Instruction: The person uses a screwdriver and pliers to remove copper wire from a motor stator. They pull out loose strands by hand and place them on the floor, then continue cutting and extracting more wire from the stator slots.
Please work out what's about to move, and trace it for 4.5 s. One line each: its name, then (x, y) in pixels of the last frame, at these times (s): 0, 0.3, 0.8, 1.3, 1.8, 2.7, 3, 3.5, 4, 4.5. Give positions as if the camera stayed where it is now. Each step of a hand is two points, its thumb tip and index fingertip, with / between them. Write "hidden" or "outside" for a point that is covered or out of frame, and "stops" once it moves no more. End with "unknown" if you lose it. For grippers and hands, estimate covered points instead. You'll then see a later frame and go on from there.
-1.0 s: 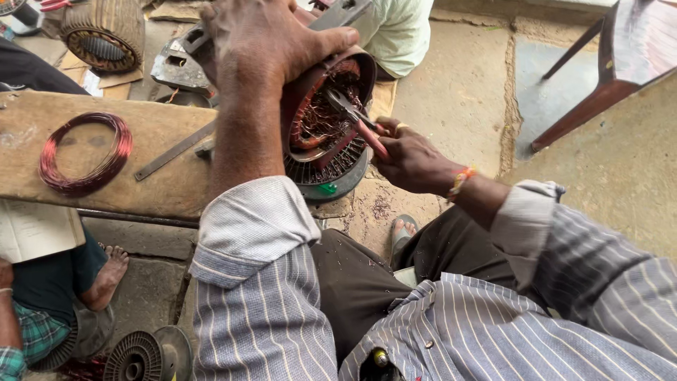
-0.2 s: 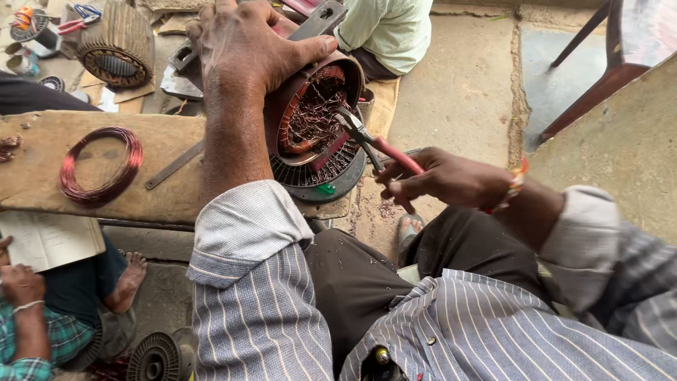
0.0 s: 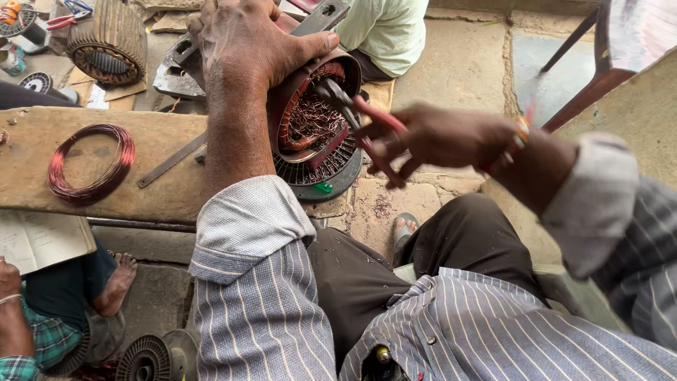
red-handled pliers: (358, 114) (344, 100) (343, 105) (343, 116) (346, 114) (349, 133) (351, 138) (343, 108) (334, 107) (357, 126)
right hand: (379, 147)/(365, 147) (344, 106)/(346, 131) (349, 119)/(341, 129) (363, 151)/(369, 142) (362, 140)/(353, 147) (361, 177)/(367, 176) (363, 178)/(366, 171) (350, 107)/(333, 133) (335, 112)/(323, 130) (386, 152)/(374, 143)

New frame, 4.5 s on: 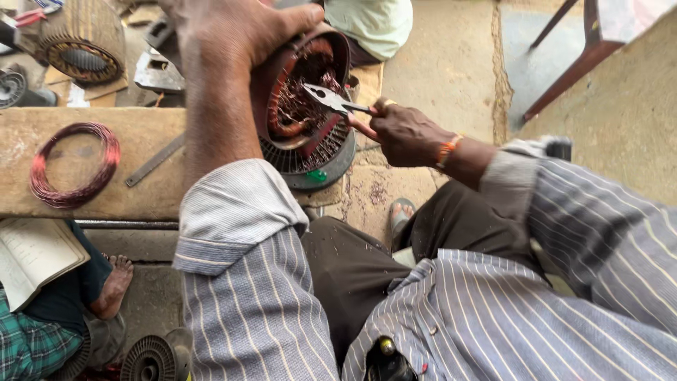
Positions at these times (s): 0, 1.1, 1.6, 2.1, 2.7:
red-handled pliers: (345, 108) (376, 142) (321, 89) (318, 98) (320, 98)
right hand: (376, 134)/(364, 125) (392, 182)/(381, 179) (316, 80)/(316, 100) (326, 127)/(322, 105) (331, 132)/(326, 113)

